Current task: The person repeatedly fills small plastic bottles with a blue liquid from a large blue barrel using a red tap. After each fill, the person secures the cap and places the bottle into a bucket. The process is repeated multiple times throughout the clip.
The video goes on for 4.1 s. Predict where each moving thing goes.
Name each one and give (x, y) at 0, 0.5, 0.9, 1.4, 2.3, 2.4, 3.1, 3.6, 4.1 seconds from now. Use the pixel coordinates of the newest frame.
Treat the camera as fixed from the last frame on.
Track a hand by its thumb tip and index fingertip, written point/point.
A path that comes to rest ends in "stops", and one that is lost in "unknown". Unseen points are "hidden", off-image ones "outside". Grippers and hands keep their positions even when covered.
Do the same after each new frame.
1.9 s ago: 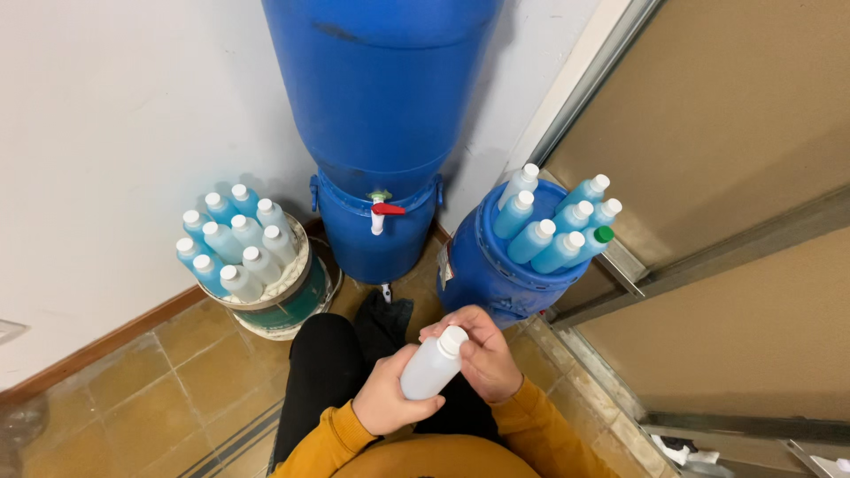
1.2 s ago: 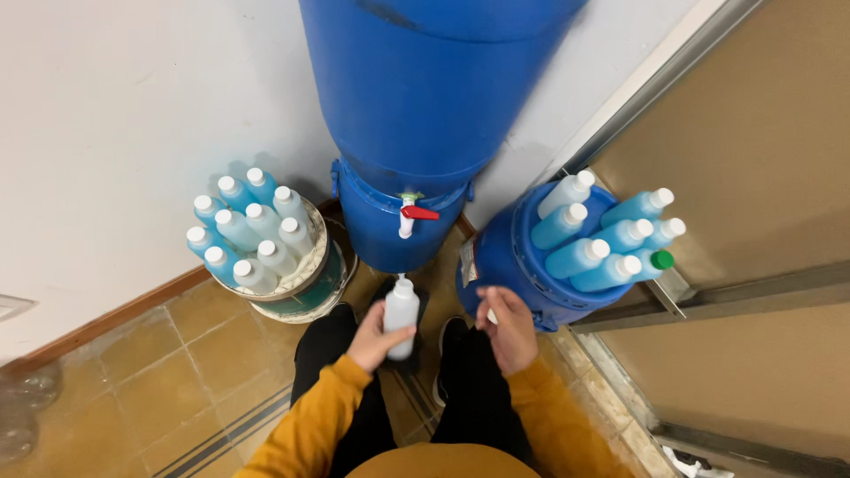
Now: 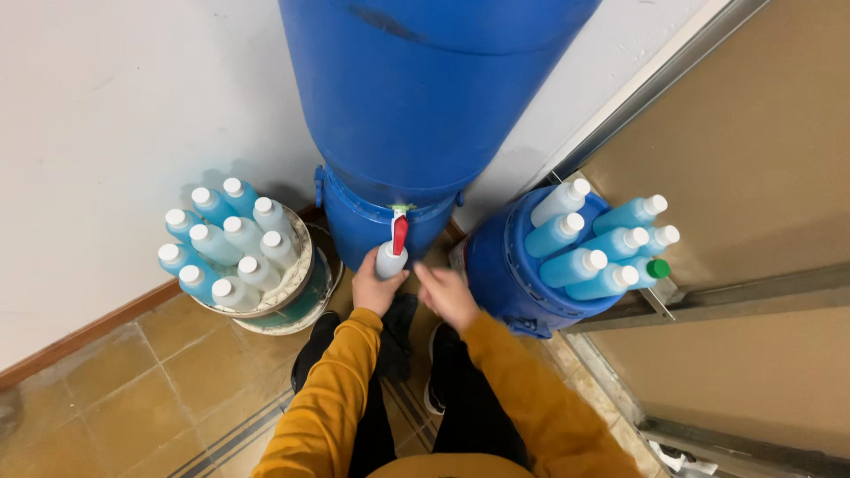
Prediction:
right hand: (418, 264)/(423, 298) (486, 369)/(497, 387) (484, 368)/(497, 387) stops

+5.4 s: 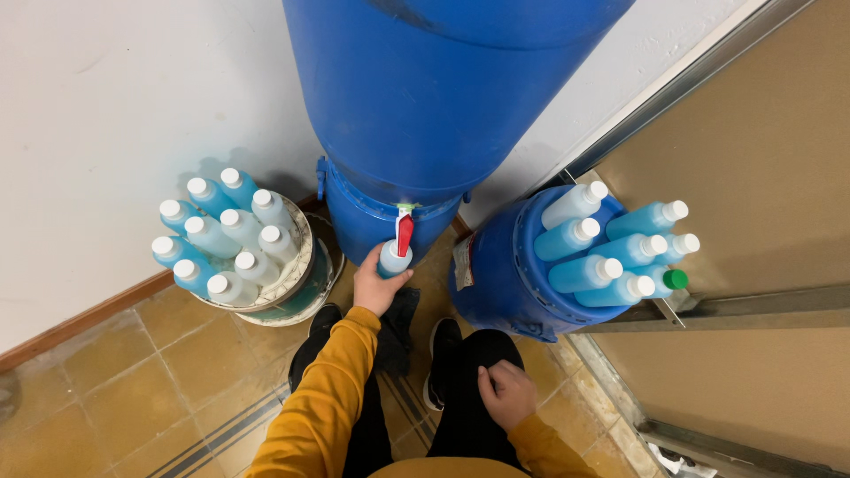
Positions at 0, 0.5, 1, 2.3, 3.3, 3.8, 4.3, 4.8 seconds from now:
small translucent plastic bottle: (393, 260) (395, 260) (391, 261) (394, 259) (450, 470) outside outside outside
white screw cap: hidden hidden hidden (470, 325) outside outside outside outside
left hand: (411, 272)/(393, 245) (411, 271)/(394, 244) (413, 270)/(388, 242) (411, 273)/(389, 244) outside/(466, 435) outside/(480, 466) outside/(491, 474) outside
right hand: (483, 368)/(495, 389) (473, 342)/(486, 361) (380, 247)/(412, 243) (473, 305)/(458, 307) outside outside outside outside

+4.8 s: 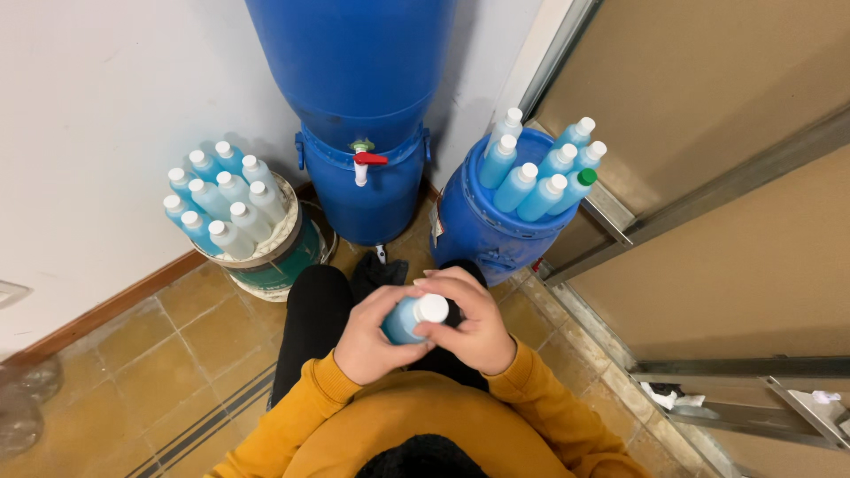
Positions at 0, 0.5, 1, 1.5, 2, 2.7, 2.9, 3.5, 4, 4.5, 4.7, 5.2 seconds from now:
small translucent plastic bottle: (409, 320) (407, 316) (401, 318) (397, 322) (400, 322) (396, 306) (393, 304) stops
white screw cap: (432, 308) (424, 302) (417, 304) (410, 307) (410, 307) (408, 291) (405, 288) (409, 287) (402, 291) (416, 291) (411, 289) (405, 287)
left hand: (431, 344)/(421, 298) (432, 339)/(419, 296) (427, 340)/(415, 295) (422, 342)/(412, 297) (416, 348)/(415, 301) (415, 335)/(414, 284) (413, 332)/(411, 281) (410, 325)/(403, 278) (413, 326)/(406, 279) (413, 327)/(406, 278) (413, 327)/(404, 278) (412, 324)/(399, 286)
right hand: (420, 325)/(415, 284) (424, 317)/(413, 279) (424, 319)/(418, 297) (417, 318)/(398, 301) (424, 312)/(392, 303) (419, 298)/(390, 283) (417, 297)/(386, 278) (398, 308)/(400, 272) (402, 301)/(382, 287) (394, 319)/(406, 279) (383, 321)/(385, 269) (391, 318)/(389, 256)

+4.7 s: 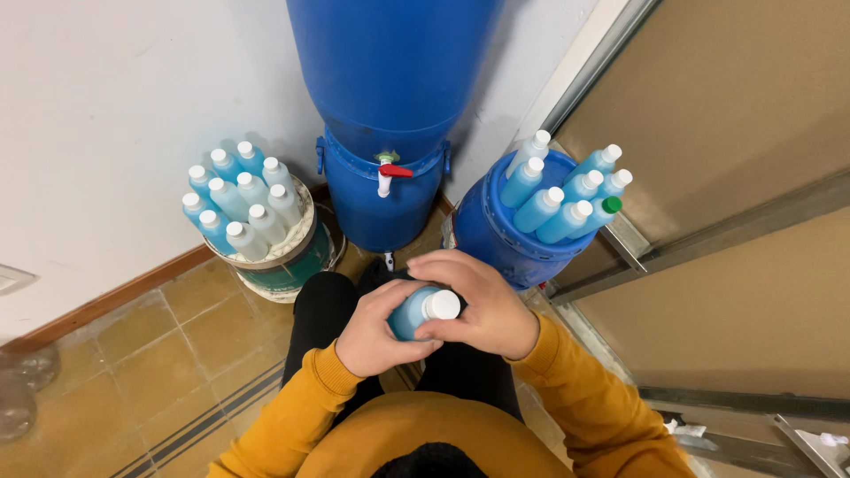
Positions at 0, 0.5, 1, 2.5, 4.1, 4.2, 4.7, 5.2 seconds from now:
small translucent plastic bottle: (416, 313) (415, 316) (416, 318) (411, 379) (568, 154) stops
white screw cap: (444, 305) (437, 302) (438, 303) hidden (586, 134) (586, 134) hidden hidden
small translucent plastic bottle: (529, 153) (529, 153) (529, 153) (529, 153) (529, 153) (529, 153) (529, 153) (555, 110)
white screw cap: (542, 137) (542, 137) (542, 137) (542, 137) (542, 137) (542, 137) (542, 137) (584, 82)
left hand: (438, 342)/(432, 292) (438, 339)/(426, 299) (442, 342)/(433, 294) (431, 396)/(431, 362) unknown
right hand: (413, 336)/(418, 284) (420, 333)/(423, 270) (439, 324)/(423, 278) (396, 353)/(381, 363) (575, 141)/(584, 137) (575, 141)/(584, 137) (569, 113)/(584, 110) (556, 96)/(573, 100)

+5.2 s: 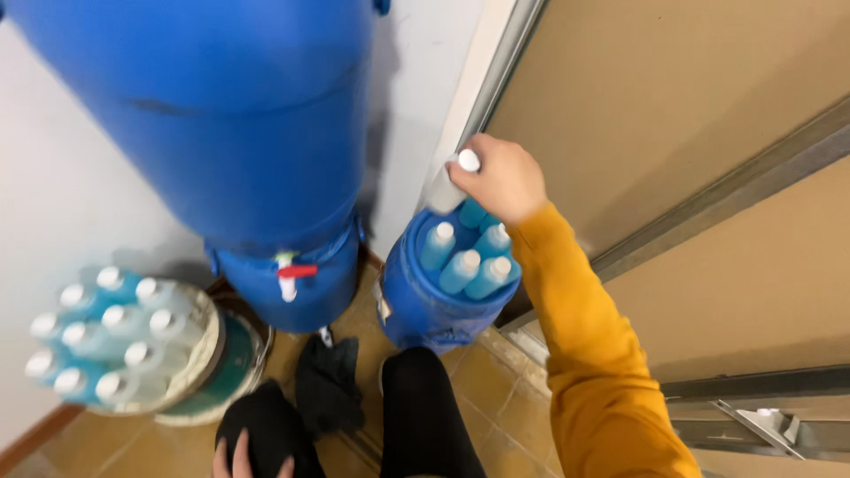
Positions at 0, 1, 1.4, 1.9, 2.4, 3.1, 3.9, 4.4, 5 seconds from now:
small translucent plastic bottle: (448, 187) outside outside outside (299, 342) (295, 310) stops
white screw cap: (467, 161) outside (354, 472) (352, 456) (360, 294) (351, 307) (342, 320) (416, 367) (414, 367)
left hand: (288, 453)/(244, 428) outside outside/(352, 460) outside/(354, 450) (317, 351)/(287, 330) (313, 314)/(283, 295) stops
right hand: (444, 178)/(462, 177) outside/(343, 471) outside/(325, 451) (342, 468)/(323, 447) (326, 293)/(329, 277) (270, 281)/(307, 291) (321, 298)/(332, 324) (400, 365)/(404, 362) (399, 361)/(399, 363)

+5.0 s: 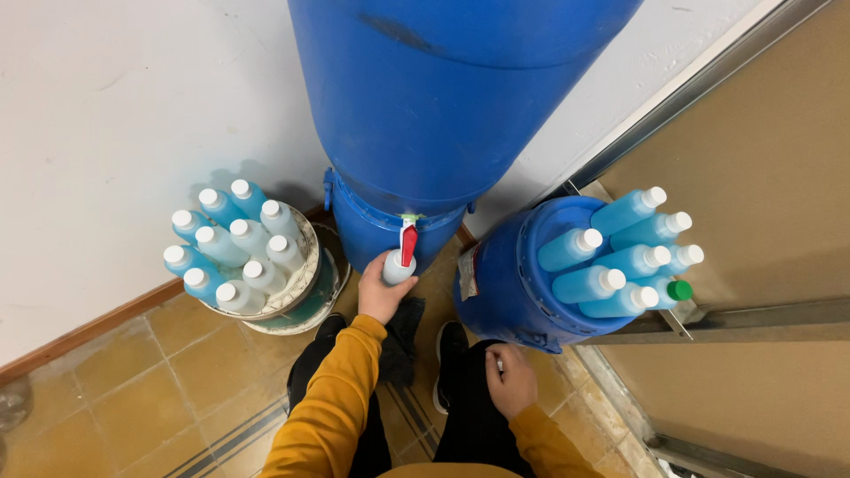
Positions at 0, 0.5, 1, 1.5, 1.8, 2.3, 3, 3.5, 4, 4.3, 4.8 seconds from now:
white screw cap: (501, 364) (499, 363) (499, 362) (498, 361) hidden hidden hidden hidden (479, 288) hidden hidden
right hand: (489, 355)/(487, 356) (489, 354)/(487, 353) (489, 354)/(486, 354) (488, 355)/(488, 351) (491, 352)/(487, 349) (490, 352)/(484, 349) (489, 352)/(484, 349) (489, 352)/(484, 348) (458, 279)/(461, 277) (395, 244)/(420, 254) (392, 253)/(417, 257)

